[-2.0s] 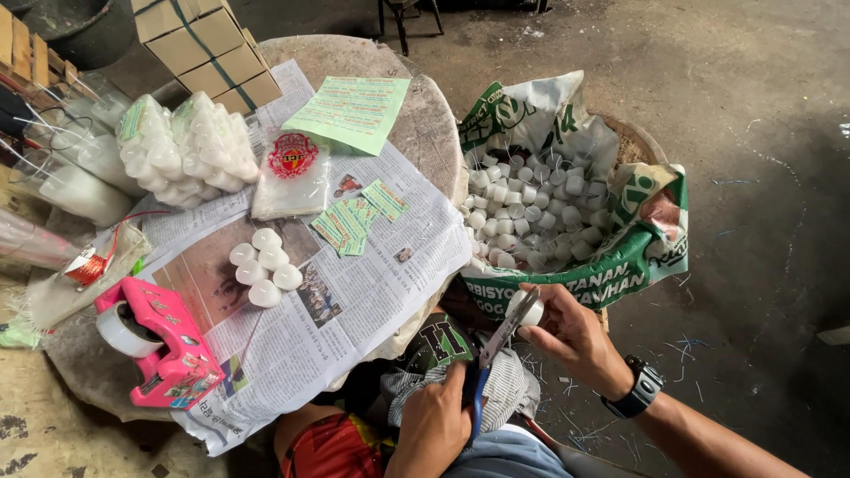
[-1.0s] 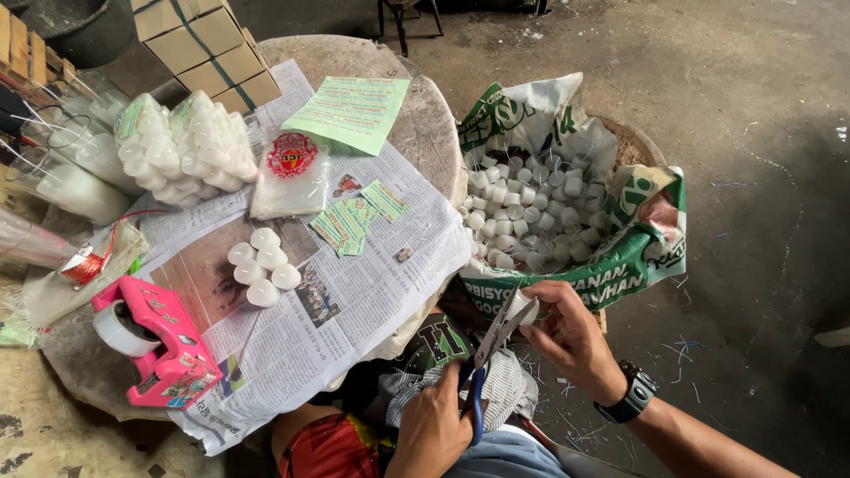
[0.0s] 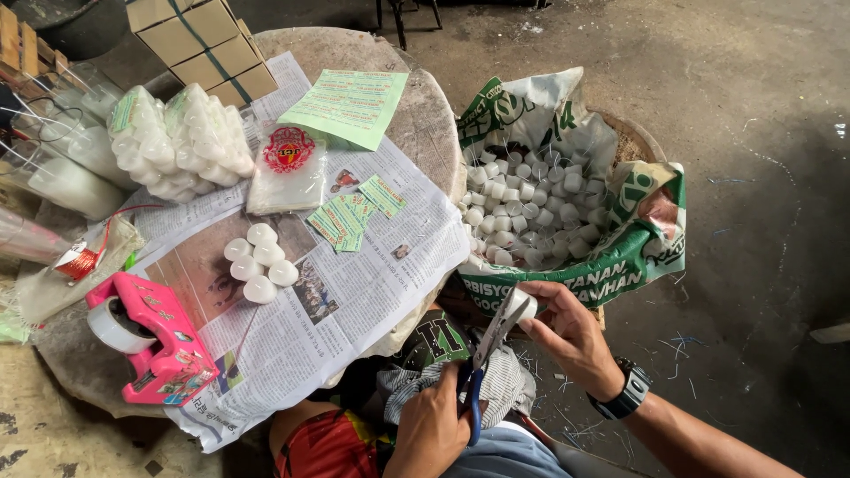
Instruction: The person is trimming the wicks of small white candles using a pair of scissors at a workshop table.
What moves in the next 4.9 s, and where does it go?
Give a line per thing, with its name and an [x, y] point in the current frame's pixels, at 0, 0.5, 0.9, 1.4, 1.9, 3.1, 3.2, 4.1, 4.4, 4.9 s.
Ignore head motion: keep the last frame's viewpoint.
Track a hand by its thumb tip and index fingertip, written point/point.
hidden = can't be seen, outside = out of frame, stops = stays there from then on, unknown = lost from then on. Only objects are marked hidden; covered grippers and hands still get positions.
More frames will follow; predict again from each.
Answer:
blue-handled scissors: [479, 361] [481, 361] [481, 361] [482, 361] [477, 354] [396, 257] stops
small white candle: [522, 307] [521, 310] [523, 313] [527, 307] [531, 303] [512, 319] [510, 323] [497, 345] [492, 353] [499, 355]
grey striped cloth: [491, 386] [491, 386] [491, 386] [491, 386] [491, 386] [477, 395] [469, 388] stops
left hand: [473, 402]/[459, 369] [478, 400]/[463, 371] [479, 399]/[466, 370] [472, 399]/[466, 379] [481, 392]/[463, 371] [443, 383]/[441, 379] [431, 365]/[430, 369] [482, 368]/[478, 364] [476, 352]/[471, 350] [470, 361]/[466, 357]
right hand: [526, 323]/[521, 289] [523, 324]/[521, 300] [526, 323]/[522, 306] [525, 321]/[531, 295] [529, 319]/[543, 285] [524, 329]/[509, 301] [519, 337]/[507, 308] [504, 362]/[492, 338] [496, 364]/[482, 346] [506, 365]/[491, 344]

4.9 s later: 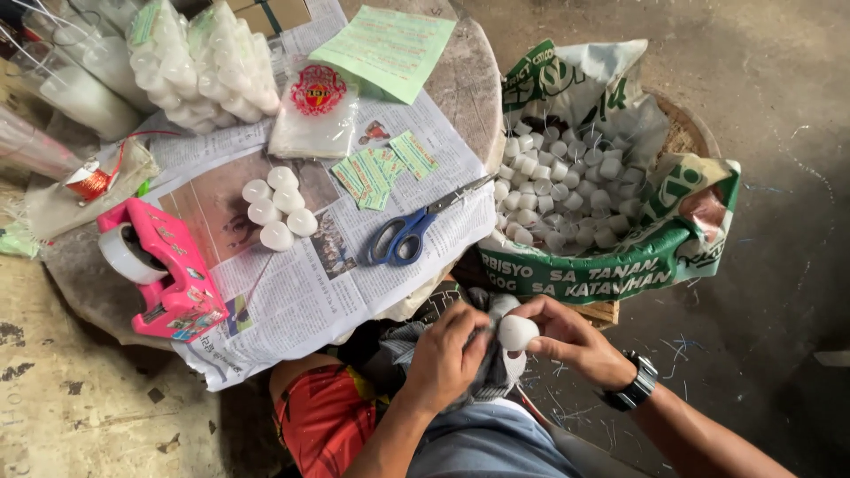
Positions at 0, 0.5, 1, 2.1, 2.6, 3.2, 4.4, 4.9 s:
blue-handled scissors: [421, 219] [421, 219] [421, 219] [421, 219] [421, 219] [427, 208] [480, 308] [495, 360]
small white candle: [517, 332] [511, 341] [489, 351] [287, 259] stops
small white candle: hidden hidden hidden hidden hidden hidden [588, 229] [607, 251]
grey striped cloth: [489, 356] [481, 371] [466, 370] [460, 360] [466, 365] [498, 357] stops
left hand: [491, 334]/[487, 330] [488, 337]/[484, 335] [459, 319]/[464, 324] [456, 364]/[459, 368] [439, 304]/[443, 308] [419, 238]/[406, 218] [483, 357]/[496, 320] [517, 421]/[497, 369]
right hand: [530, 344]/[514, 320] [503, 365]/[485, 316] [478, 380]/[467, 332] [290, 271]/[276, 237] [494, 377]/[482, 358] [555, 190]/[557, 188] [607, 230]/[587, 218] [621, 270]/[608, 241]

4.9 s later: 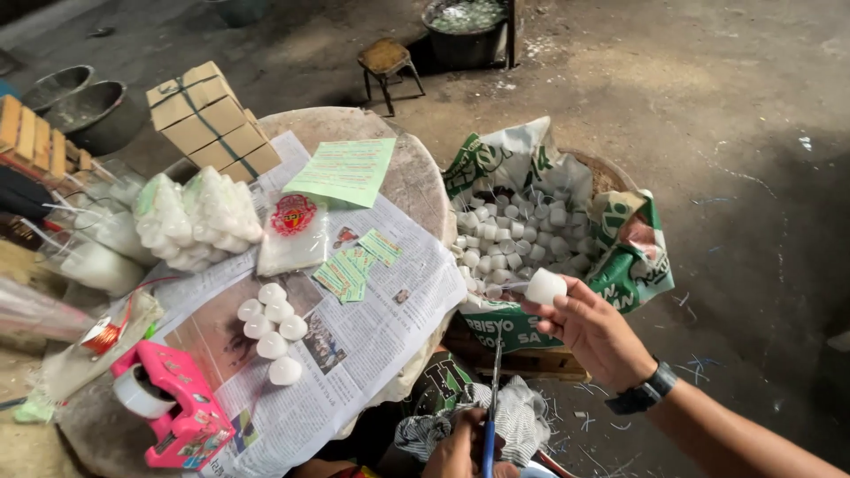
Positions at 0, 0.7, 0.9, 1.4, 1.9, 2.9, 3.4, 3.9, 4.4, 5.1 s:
blue-handled scissors: [491, 414] [499, 365] [499, 365] [497, 382] [498, 381] [482, 377] [487, 375] [479, 364] [489, 364] [496, 366]
small white candle: [546, 288] [525, 323] [525, 323] [526, 322] [525, 327] [535, 306] [531, 311] [543, 298] [556, 303] [531, 310]
left hand: [519, 468]/[491, 421] [521, 398]/[498, 362] [515, 399]/[496, 370] [519, 422]/[489, 393] [509, 419]/[481, 399] [505, 407]/[482, 384] [489, 404]/[466, 359] [496, 397]/[474, 363] [507, 398]/[476, 352] [516, 400]/[480, 355]
right hand: [559, 301]/[547, 280] [531, 339]/[526, 318] [532, 337]/[525, 317] [536, 333]/[529, 311] [526, 343]/[529, 318] [539, 324]/[538, 297] [546, 317]/[532, 298] [552, 307]/[544, 288] [567, 311]/[552, 288] [538, 326]/[531, 298]

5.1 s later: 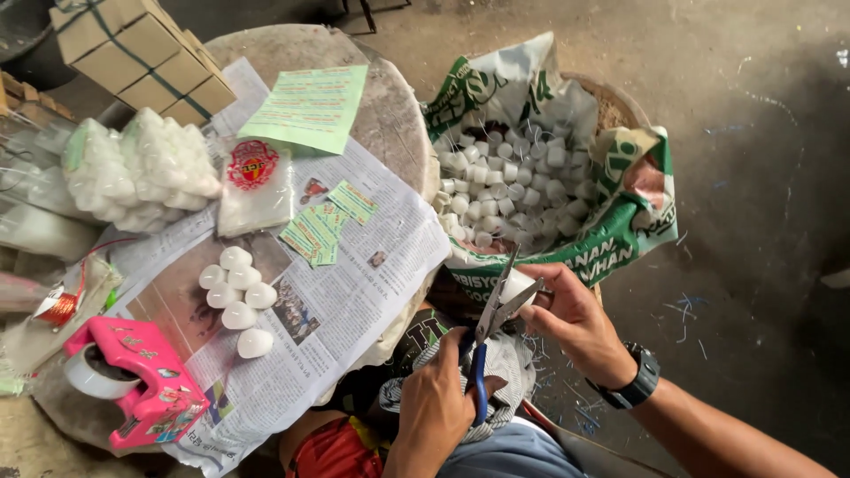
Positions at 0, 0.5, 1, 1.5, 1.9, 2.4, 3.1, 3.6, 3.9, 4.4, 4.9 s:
blue-handled scissors: [479, 341] [470, 342] [430, 323] [358, 244] [351, 254] stops
small white candle: [518, 289] [520, 288] [521, 284] [518, 288] [508, 294] [485, 335] [474, 351] [476, 332] [466, 341] [471, 343] [476, 344]
grey striped cloth: [491, 374] [491, 374] [491, 374] [491, 374] [480, 376] [466, 372] [458, 380] [459, 373] [451, 383] [445, 377] [444, 389]
left hand: [499, 380]/[462, 332] [485, 384]/[455, 347] [452, 360]/[420, 336] [340, 279]/[345, 265] [467, 365]/[443, 341] [467, 350]/[458, 339] [450, 348]/[447, 340] [462, 355]/[455, 344] [436, 348]/[435, 335] [456, 364]/[458, 359] [447, 360]/[442, 351]
right hand: [525, 310]/[519, 275] [527, 305]/[520, 270] [545, 284]/[518, 269] [539, 283]/[513, 282] [515, 310]/[509, 277] [490, 351]/[480, 319] [484, 360]/[471, 334] [482, 339]/[467, 316] [479, 347]/[463, 309] [486, 334]/[476, 346] [479, 346]/[463, 330]

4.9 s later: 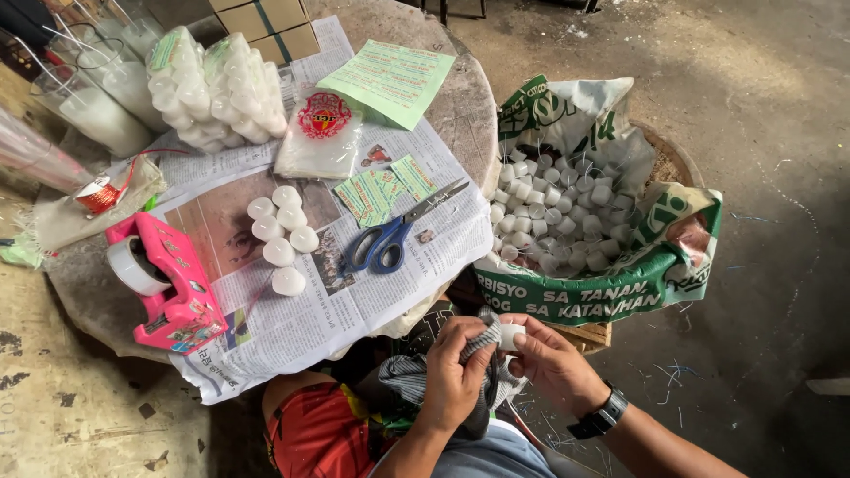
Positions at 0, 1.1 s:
small white candle: [511, 337] [296, 261]
grey striped cloth: [475, 369] [377, 383]
left hand: [491, 341]/[486, 332] [408, 389]/[409, 366]
right hand: [516, 339]/[500, 321] [300, 274]/[298, 249]

